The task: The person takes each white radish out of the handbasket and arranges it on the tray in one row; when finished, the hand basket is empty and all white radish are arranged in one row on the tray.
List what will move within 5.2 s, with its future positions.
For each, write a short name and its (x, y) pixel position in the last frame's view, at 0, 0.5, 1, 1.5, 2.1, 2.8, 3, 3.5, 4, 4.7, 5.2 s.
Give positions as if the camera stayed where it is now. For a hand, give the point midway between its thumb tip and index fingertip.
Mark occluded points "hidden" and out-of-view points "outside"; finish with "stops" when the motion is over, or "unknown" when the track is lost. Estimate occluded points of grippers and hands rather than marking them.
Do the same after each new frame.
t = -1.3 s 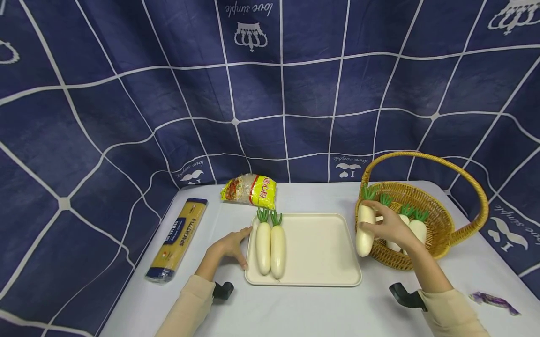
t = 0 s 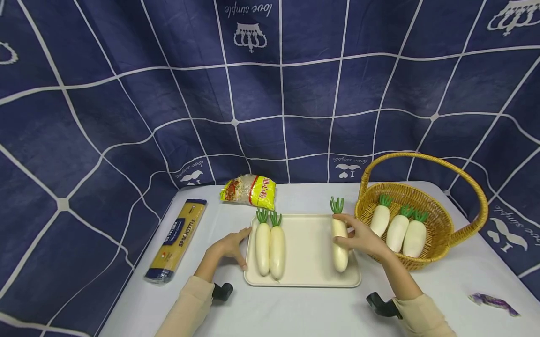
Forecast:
white radish with green top: (340, 243) (331, 246) (322, 248) (314, 250) (305, 255) (300, 255) (299, 256) (297, 256) stops
right hand: (334, 230) (324, 233) (315, 237) (307, 239) (296, 243) (291, 245) (290, 245) (288, 245) (287, 245) (285, 245) (294, 240)

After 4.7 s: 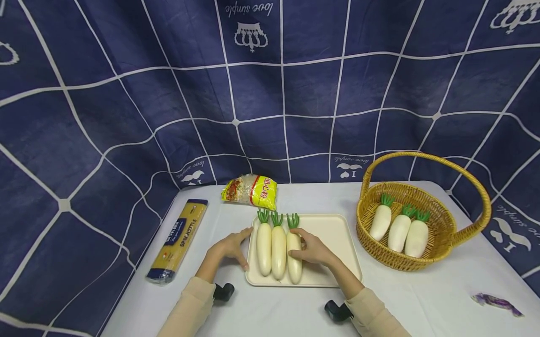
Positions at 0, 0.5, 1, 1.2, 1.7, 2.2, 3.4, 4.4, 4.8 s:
right hand: (287, 245) (296, 240) (325, 222) (342, 212) (367, 199) (373, 197) (377, 205) (377, 217) (375, 216)

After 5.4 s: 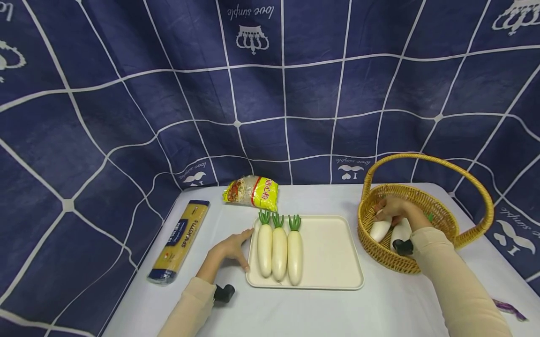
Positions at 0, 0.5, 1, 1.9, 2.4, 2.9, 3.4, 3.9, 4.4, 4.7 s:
white radish with green top: (381, 224) (382, 223) (387, 218) (386, 219) (381, 224) (374, 230) (362, 238) (346, 245) (332, 251) (325, 253)
right hand: (377, 218) (378, 218) (383, 210) (380, 207) (376, 213) (367, 218) (354, 226) (338, 236) (324, 242) (316, 245)

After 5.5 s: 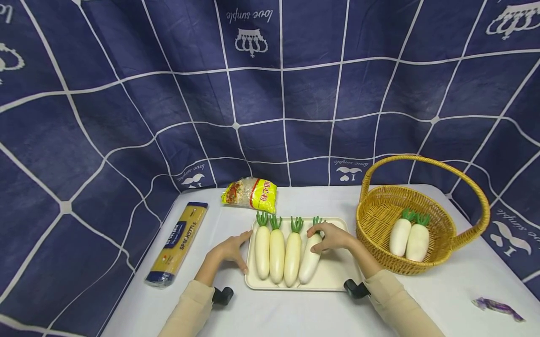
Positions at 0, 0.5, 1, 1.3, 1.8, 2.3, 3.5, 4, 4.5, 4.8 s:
white radish with green top: (400, 236) (400, 236) (400, 236) (400, 236) (400, 236) (400, 236) (400, 236) (400, 236) (395, 235) (389, 233)
right hand: (308, 247) (306, 247) (305, 245) (304, 249) (304, 245) (324, 227) (394, 210) (399, 215) (391, 221) (388, 223)

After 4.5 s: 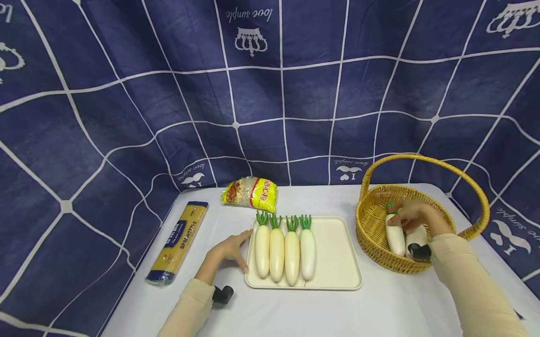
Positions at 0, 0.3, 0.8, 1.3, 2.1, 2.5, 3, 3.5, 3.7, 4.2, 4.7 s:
white radish with green top: (395, 234) (389, 232) (388, 232) (388, 229) (388, 223) (388, 223) (388, 224) (383, 229) (381, 231) (377, 235) (374, 240)
right hand: (391, 220) (388, 222) (385, 222) (384, 218) (383, 206) (383, 205) (382, 205) (378, 209) (375, 212) (370, 216) (366, 220)

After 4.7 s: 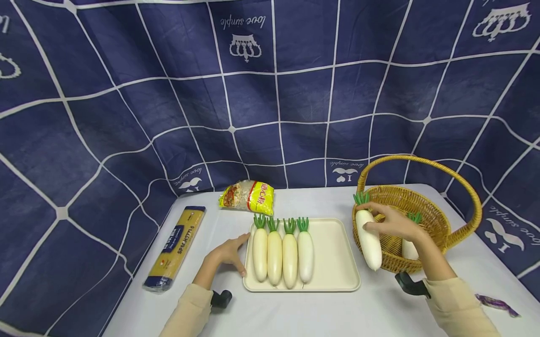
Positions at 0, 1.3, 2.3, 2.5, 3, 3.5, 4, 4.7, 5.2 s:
white radish with green top: (369, 240) (339, 245) (326, 253) (325, 255) stops
right hand: (362, 220) (331, 228) (318, 236) (317, 239) (315, 242) (314, 241) (314, 241) (321, 234) (347, 212)

